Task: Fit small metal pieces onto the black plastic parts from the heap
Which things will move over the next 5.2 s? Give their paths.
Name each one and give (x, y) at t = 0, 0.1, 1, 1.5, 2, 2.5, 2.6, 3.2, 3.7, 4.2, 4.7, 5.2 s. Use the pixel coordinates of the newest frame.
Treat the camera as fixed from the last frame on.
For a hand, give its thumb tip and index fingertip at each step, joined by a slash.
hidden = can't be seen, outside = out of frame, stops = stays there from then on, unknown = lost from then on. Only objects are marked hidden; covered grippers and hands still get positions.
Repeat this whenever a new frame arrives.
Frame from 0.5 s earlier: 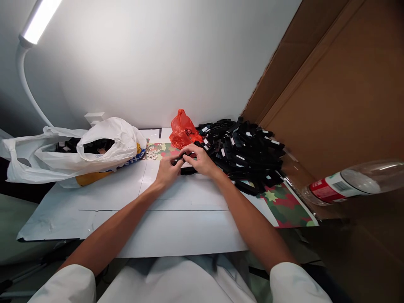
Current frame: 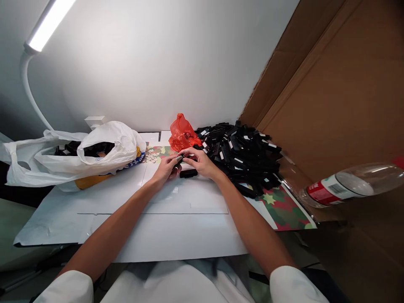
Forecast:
black plastic part with white label: (178, 161) (177, 160) (176, 161) (176, 160) (177, 161) (177, 166) (176, 166) (176, 167) (171, 160) (194, 136) hidden hidden
left hand: (184, 156)/(185, 160) (185, 156)/(186, 161) (185, 158)/(185, 162) (184, 158)/(180, 164) (184, 157)/(181, 169) (185, 164)/(178, 176) (185, 164)/(179, 176) (185, 168)/(185, 173) (176, 156)/(172, 165) (164, 152)/(174, 149) (187, 172)/(188, 165) (181, 174)/(184, 171)
right hand: (182, 159)/(177, 155) (182, 160)/(177, 156) (180, 161)/(176, 157) (180, 161)/(175, 157) (189, 148)/(190, 166) (183, 159)/(192, 169) (182, 160)/(192, 170) (180, 164)/(193, 172) (176, 160)/(176, 161) (199, 140)/(200, 138) (199, 142)/(200, 140) (186, 153)/(186, 153)

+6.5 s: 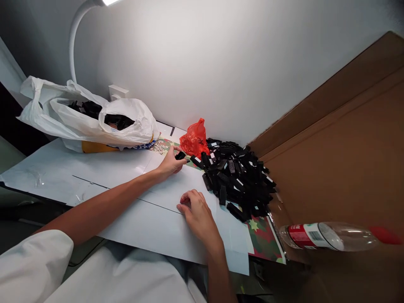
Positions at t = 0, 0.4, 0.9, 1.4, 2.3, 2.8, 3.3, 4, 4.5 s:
black plastic part with white label: (181, 156) (181, 155) (178, 158) (176, 158) (184, 165) (183, 165) (184, 167) stops
left hand: (191, 161)/(181, 153) (189, 157)/(178, 153) (181, 148)/(177, 153) (179, 149)/(183, 158) (189, 158)/(188, 166) (192, 157)/(191, 164) (193, 158)/(190, 167) (193, 160)/(191, 167) (193, 162)/(191, 168)
right hand: (180, 206)/(180, 205) (179, 207)/(182, 205) (180, 202)/(176, 195) (181, 203)/(174, 205) (192, 163)/(192, 165) (189, 164)/(189, 165) (189, 164)/(189, 166) (188, 165)/(189, 167) (186, 167)/(194, 159)

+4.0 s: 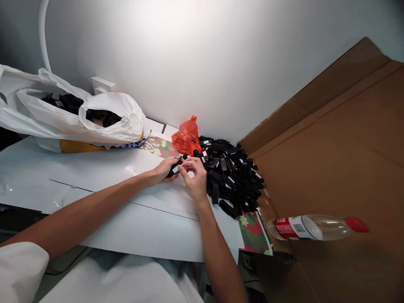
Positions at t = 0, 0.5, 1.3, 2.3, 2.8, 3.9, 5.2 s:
black plastic part with white label: (175, 168) (176, 170) (168, 166) (170, 158) (177, 156) (181, 160) (180, 159)
left hand: (184, 159)/(182, 166) (184, 162)/(183, 167) (173, 152)/(176, 161) (172, 151)/(174, 157) (179, 158)/(178, 155) (182, 165)/(185, 161) (183, 163)/(184, 160)
right hand: (180, 165)/(180, 167) (177, 166)/(185, 158) (189, 146)/(185, 145) (185, 157)/(185, 155) (190, 156)/(190, 153) (189, 157)/(188, 155) (188, 157)/(186, 154)

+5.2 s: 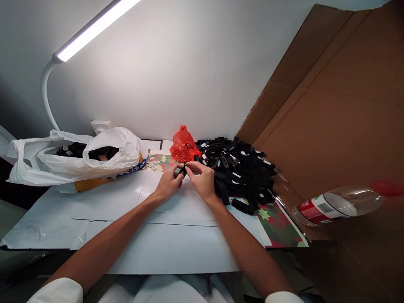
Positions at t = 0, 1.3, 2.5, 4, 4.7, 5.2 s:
right hand: (186, 167)/(184, 164) (186, 164)/(186, 167) (187, 165)/(181, 171) (189, 163)/(182, 169) (186, 165)/(181, 169) (184, 168)/(178, 170)

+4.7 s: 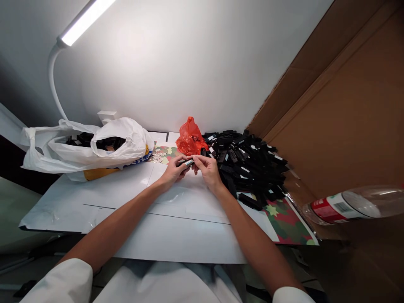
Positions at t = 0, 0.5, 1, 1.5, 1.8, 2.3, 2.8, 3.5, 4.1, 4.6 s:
black plastic part with white label: (186, 162) (184, 165) (185, 161) (185, 166) (186, 167) (186, 166) (186, 165) (177, 162) (185, 160) (190, 164)
left hand: (194, 162)/(189, 162) (195, 164)/(185, 164) (193, 160)/(184, 163) (195, 165)/(185, 168) (194, 168)/(188, 167) (194, 167)/(187, 165) (192, 164)/(188, 165) (182, 157)/(185, 160) (190, 163)/(186, 158) (195, 171)/(194, 161)
right hand: (193, 157)/(187, 161) (190, 159)/(184, 162) (196, 154)/(188, 160) (194, 160)/(201, 176) (194, 161)/(202, 174) (196, 158)/(203, 173) (200, 153)/(197, 173) (187, 164)/(183, 154) (190, 161)/(187, 156) (194, 164)/(190, 162)

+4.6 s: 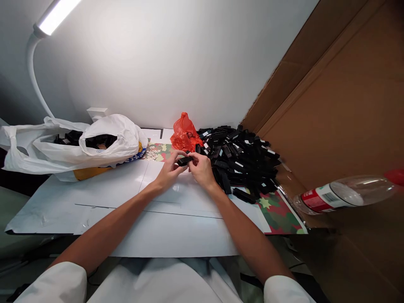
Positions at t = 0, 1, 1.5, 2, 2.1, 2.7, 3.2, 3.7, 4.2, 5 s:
left hand: (188, 168)/(187, 158) (188, 170)/(188, 160) (183, 164)/(184, 156) (183, 167)/(187, 160) (183, 166)/(186, 162) (184, 168)/(187, 166) (183, 167)/(186, 164) (181, 164)/(186, 160) (184, 167)/(192, 157) (183, 166)/(187, 159)

